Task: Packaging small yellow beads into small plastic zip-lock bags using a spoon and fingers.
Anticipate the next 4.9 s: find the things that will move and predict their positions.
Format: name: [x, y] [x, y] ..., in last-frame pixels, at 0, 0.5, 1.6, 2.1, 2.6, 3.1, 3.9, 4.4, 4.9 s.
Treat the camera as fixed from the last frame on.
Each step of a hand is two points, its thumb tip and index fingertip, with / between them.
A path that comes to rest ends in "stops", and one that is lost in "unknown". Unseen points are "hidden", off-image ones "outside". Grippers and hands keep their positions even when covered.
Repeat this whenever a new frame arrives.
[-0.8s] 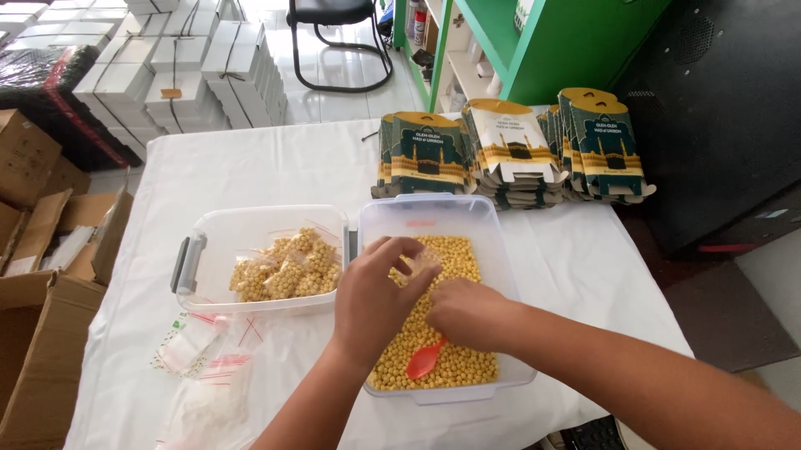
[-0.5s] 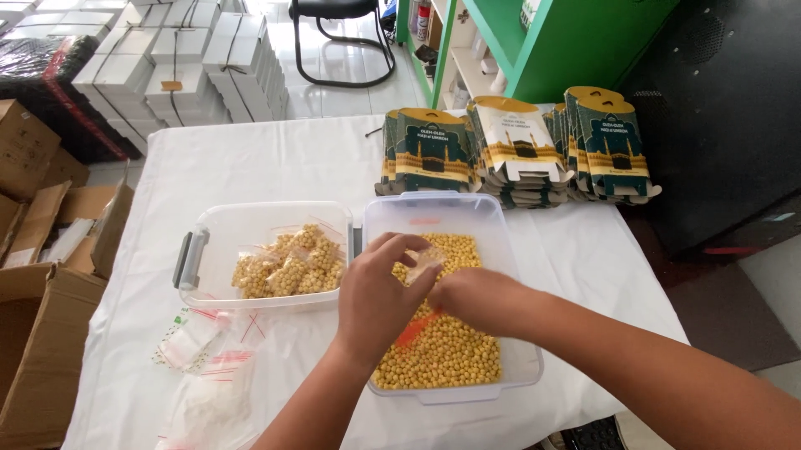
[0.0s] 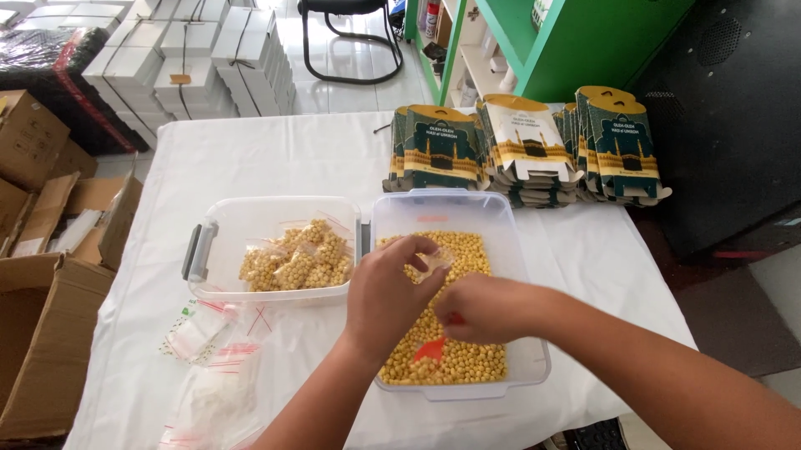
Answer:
red plastic spoon: [441, 340] [511, 254] [443, 352] [503, 288] [488, 251] [463, 321] [509, 256] [499, 255] [444, 345]
small clear zip-lock bag: [431, 264] [437, 275] [437, 259] [442, 275] [441, 277] [437, 263] [438, 273] [435, 265] [435, 257]
left hand: [444, 268]/[434, 251] [445, 282]/[437, 263] [451, 269]/[437, 246] [452, 280]/[439, 260] [452, 285]/[441, 261] [447, 273]/[433, 250] [449, 282]/[439, 257] [446, 272]/[435, 248] [449, 266]/[430, 241]
right hand: [447, 335]/[458, 337] [524, 246]/[529, 256] [452, 340]/[464, 341] [509, 270]/[510, 286] [501, 242]/[522, 246] [474, 307]/[478, 308] [513, 243]/[521, 256] [516, 248]/[534, 255] [456, 342]/[466, 341]

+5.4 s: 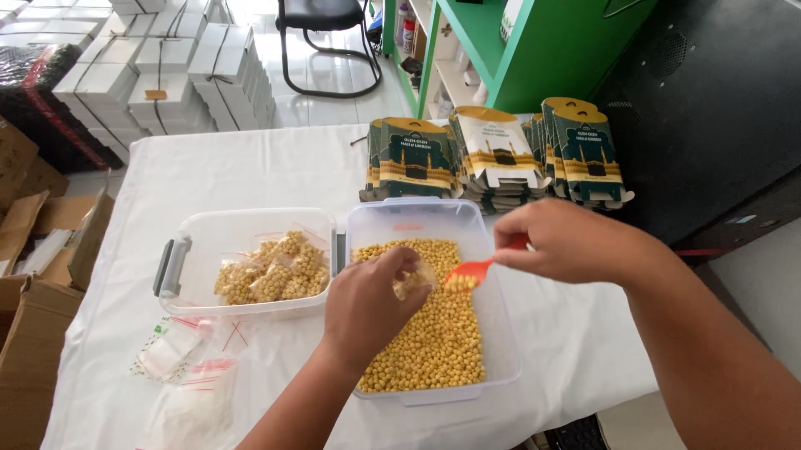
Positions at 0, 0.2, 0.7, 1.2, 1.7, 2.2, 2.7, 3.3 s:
red plastic spoon: [486, 262] [472, 250] [454, 241] [417, 337] [410, 333] stops
small clear zip-lock bag: [414, 281] [415, 283] [410, 277] [397, 257] [407, 266] [412, 267] [414, 274] [413, 279]
left hand: [426, 287]/[416, 263] [427, 292]/[418, 264] [419, 288]/[410, 261] [405, 270]/[396, 240] [415, 273]/[398, 255] [400, 255]/[403, 252] [405, 255]/[406, 255] [412, 265]/[413, 266]
right hand: [498, 251]/[509, 270] [480, 238]/[507, 257] [473, 222]/[493, 242] [433, 324]/[441, 326] [415, 277]/[422, 277] [428, 250]/[429, 255] [426, 255]/[428, 263] [416, 264]/[417, 270]

